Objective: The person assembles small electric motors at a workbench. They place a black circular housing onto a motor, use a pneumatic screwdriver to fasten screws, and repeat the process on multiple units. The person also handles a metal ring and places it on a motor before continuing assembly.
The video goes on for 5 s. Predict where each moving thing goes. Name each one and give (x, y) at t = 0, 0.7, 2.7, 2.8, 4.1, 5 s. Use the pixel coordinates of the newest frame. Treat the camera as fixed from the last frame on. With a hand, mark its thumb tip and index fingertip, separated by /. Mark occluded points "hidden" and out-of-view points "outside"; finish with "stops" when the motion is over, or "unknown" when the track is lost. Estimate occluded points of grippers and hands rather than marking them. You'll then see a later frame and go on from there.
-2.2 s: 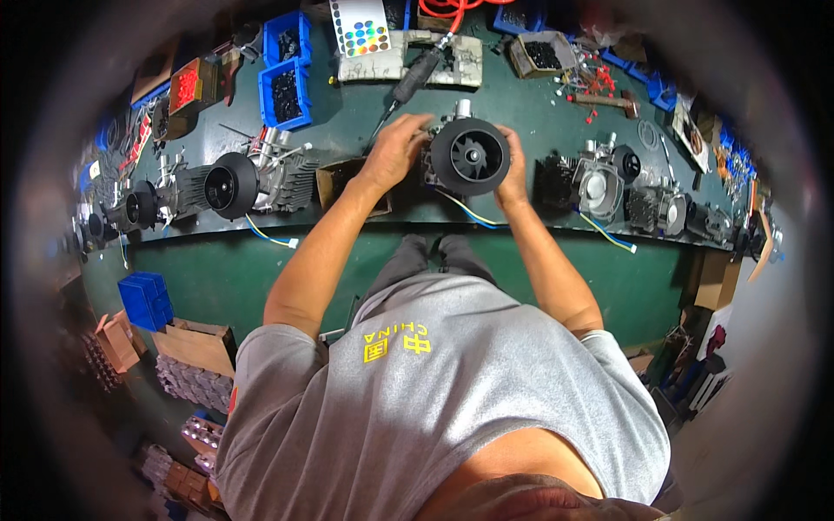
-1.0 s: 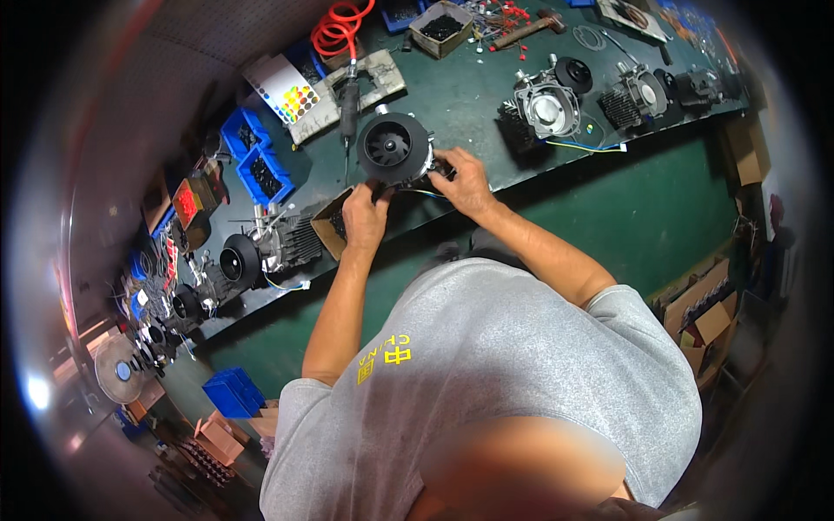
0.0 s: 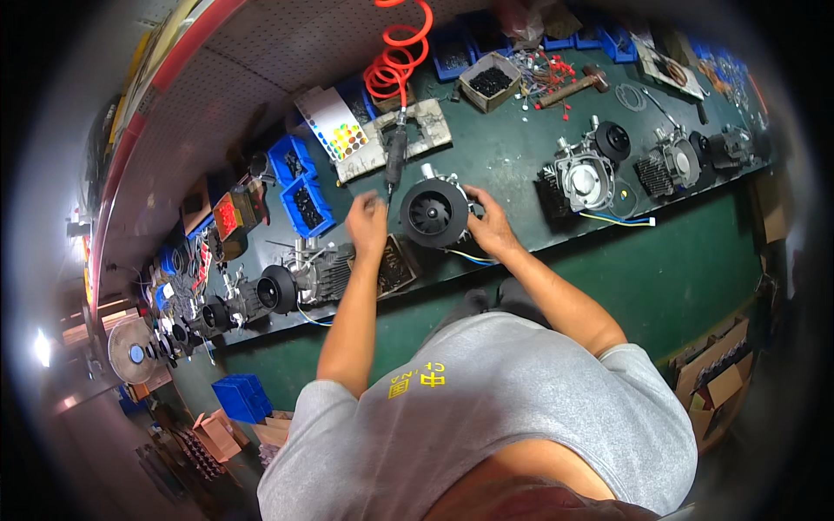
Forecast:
black fan housing with metal cover: (435, 212) (433, 220) (421, 217) (421, 217) (418, 216) (434, 204)
pneumatic screwdriver with red coiled hose: (396, 154) (385, 132) (350, 148) (350, 148) (402, 154) (311, 270)
left hand: (383, 201)/(374, 194) (393, 146)/(378, 141) (367, 134)/(351, 116) (370, 134)/(355, 116) (439, 148)/(418, 124) (335, 243)/(313, 231)
right hand: (461, 212)/(463, 189) (459, 217)/(462, 193) (455, 215)/(459, 188) (455, 215)/(458, 187) (452, 215)/(456, 189) (446, 238)/(460, 181)

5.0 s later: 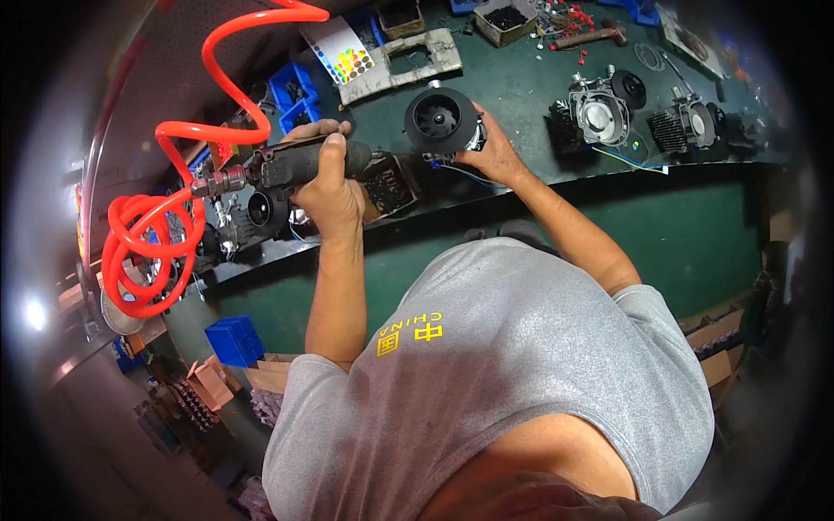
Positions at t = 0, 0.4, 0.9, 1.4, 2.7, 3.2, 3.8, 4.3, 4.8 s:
black fan housing with metal cover: (442, 122) (444, 121) (451, 119) (431, 122) (438, 120) (456, 124) (460, 128) (466, 116) (481, 119)
finned metal motor body with wires: (450, 151) (446, 153) (448, 152) (448, 152) (458, 149) (464, 147) (461, 149) (434, 144) (430, 143)
pneumatic screwdriver with red coiled hose: (306, 164) (304, 164) (369, 116) (348, 140) (399, 146) (450, 118) (437, 112) (285, 78) (294, 86)
left hand: (335, 136)/(313, 124) (335, 139)/(315, 128) (417, 119)/(407, 105) (397, 124)/(378, 115) (451, 131)/(426, 106) (496, 121)/(484, 99) (486, 120)/(473, 89) (331, 67)/(320, 58) (326, 73)/(323, 69)
right hand: (452, 157)/(470, 102) (453, 157)/(470, 103) (454, 154)/(471, 101) (446, 156)/(468, 102) (445, 156)/(472, 103) (444, 157)/(470, 102) (445, 155)/(470, 102) (459, 143)/(468, 111) (469, 144)/(474, 118)

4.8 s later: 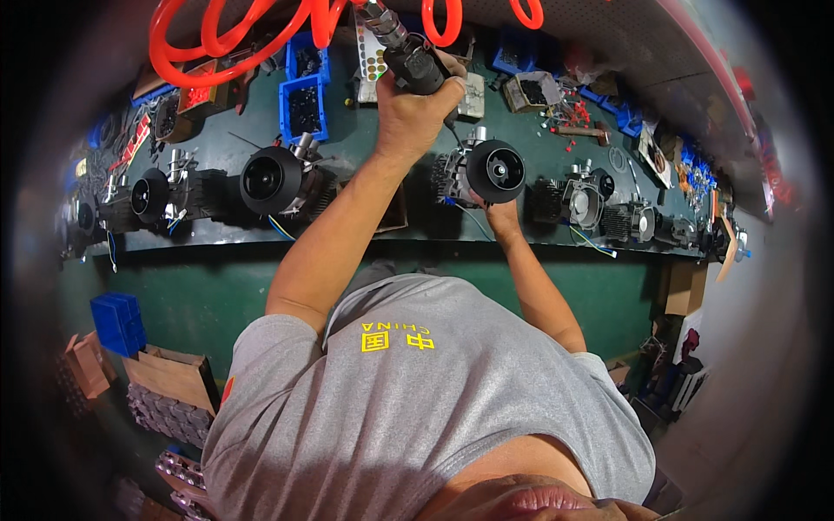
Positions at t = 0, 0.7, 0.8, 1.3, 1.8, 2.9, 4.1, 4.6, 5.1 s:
pneumatic screwdriver with red coiled hose: (416, 66) (537, 102) (533, 102) (530, 70) (468, 59) (457, 72) (463, 43) (458, 65) (418, 78)
left hand: (461, 80)/(461, 75) (544, 134)/(554, 114) (543, 133)/(550, 115) (546, 105)/(554, 77) (495, 92)/(493, 68) (483, 103)/(480, 83) (501, 75)/(497, 56) (454, 44)/(432, 26) (380, 33)/(399, 53)
right hand: (472, 190)/(482, 168) (473, 189)/(480, 171) (474, 188)/(480, 172) (505, 196)/(513, 180) (518, 190)/(495, 149) (504, 193)/(515, 147) (471, 125)/(482, 91) (426, 113)/(430, 108) (408, 125)/(422, 108)

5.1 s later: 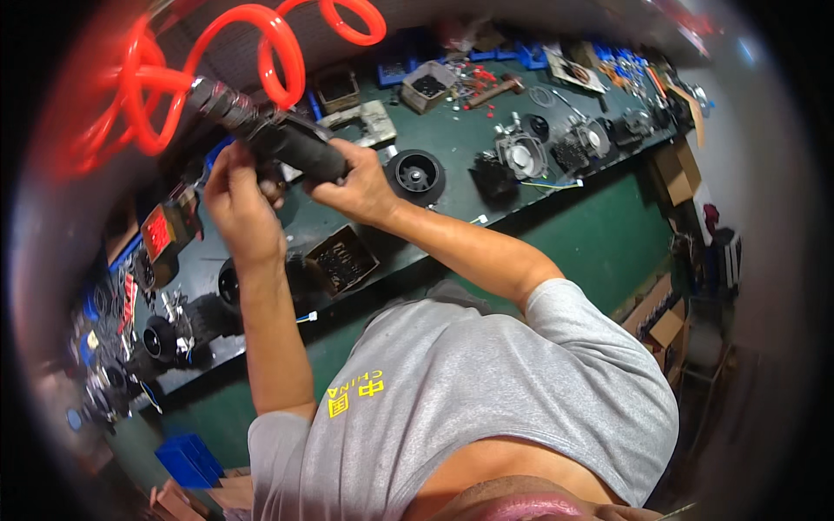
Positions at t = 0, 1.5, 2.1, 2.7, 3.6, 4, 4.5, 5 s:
black fan housing with metal cover: (413, 177) (430, 174) (429, 175) (425, 177) (380, 187) (380, 186) (380, 190) (375, 191)
finned metal motor body with wires: hidden (393, 207) (391, 206) (395, 205) (416, 201) (417, 200) (429, 200) (428, 193)
pneumatic screwdriver with red coiled hose: (297, 147) (291, 152) (390, 105) (345, 96) (426, 184) (443, 179) (439, 165) (436, 130)
left hand: (235, 142)/(259, 146) (335, 134)/(318, 131) (427, 127)/(412, 112) (388, 100)/(376, 91) (462, 175)/(444, 164) (476, 175)/(459, 160) (476, 165)/(459, 150) (474, 133)/(457, 112)
right hand: (310, 189)/(315, 168) (417, 207)/(434, 172) (418, 204)/(432, 173) (428, 206)/(442, 172) (404, 218)/(424, 173) (402, 218)/(423, 173) (418, 215)/(430, 180) (426, 210)/(428, 196)

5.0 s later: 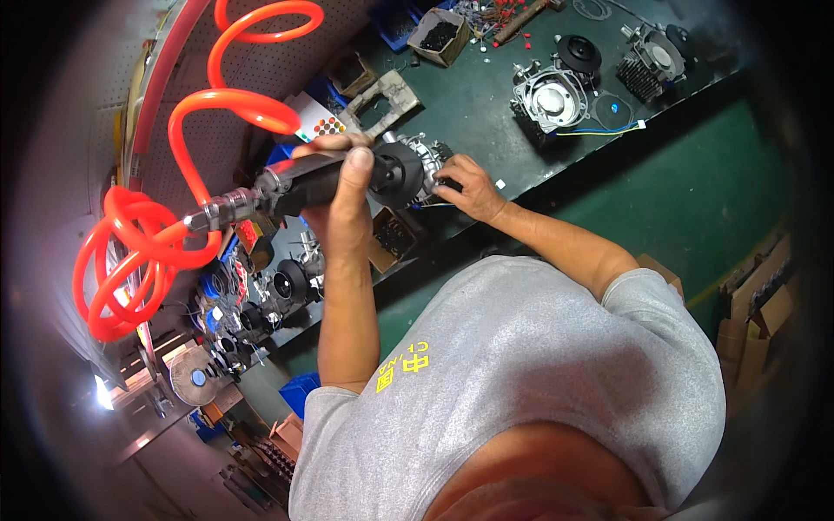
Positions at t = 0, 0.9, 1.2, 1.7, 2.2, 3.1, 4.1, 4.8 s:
finned metal motor body with wires: (437, 172) (433, 177) (432, 176) (433, 177) (433, 176) (432, 179) (424, 184) (424, 184)
pneumatic screwdriver with red coiled hose: (308, 182) (313, 152) (316, 152) (313, 152) (322, 136) (312, 133) (294, 253) (300, 252)
left hand: (363, 152)/(339, 137) (343, 122)/(325, 119) (346, 122)/(330, 119) (345, 122)/(324, 117) (368, 114)/(350, 106) (352, 113)/(332, 104) (312, 224)/(300, 220) (322, 222)/(310, 220)
right hand: (439, 189)/(440, 173) (422, 192)/(433, 142) (422, 193)/(433, 143) (422, 192)/(434, 142) (423, 191)/(434, 141) (419, 150)/(417, 138) (396, 167)/(403, 145) (399, 166)/(405, 146)

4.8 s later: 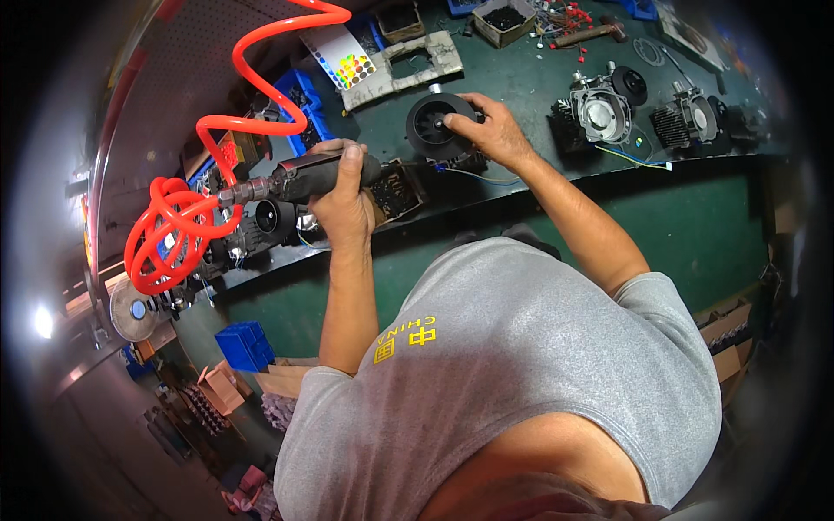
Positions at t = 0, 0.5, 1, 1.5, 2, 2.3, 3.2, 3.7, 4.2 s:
black fan housing with metal cover: (440, 126) (440, 128) (440, 126) (442, 107) (461, 75) (487, 61) (526, 67) (520, 67) (524, 77)
pneumatic screwdriver with red coiled hose: (318, 176) (359, 162) (349, 159) (325, 139) (273, 95) (278, 80) (377, 67) (384, 71) (374, 85)
left hand: (357, 148)/(340, 142) (412, 153)/(387, 137) (404, 142)/(375, 126) (399, 120)/(367, 102) (355, 61)/(330, 44) (336, 56)/(313, 45) (404, 80)/(383, 78) (398, 79)/(382, 74) (478, 116)/(479, 116)
right hand: (447, 119)/(452, 103) (447, 119)/(451, 107) (448, 111)/(448, 99) (449, 93)/(449, 83) (479, 52)/(477, 48) (506, 41)/(504, 38) (561, 50)/(556, 49) (558, 43)/(549, 42) (563, 55)/(552, 52)

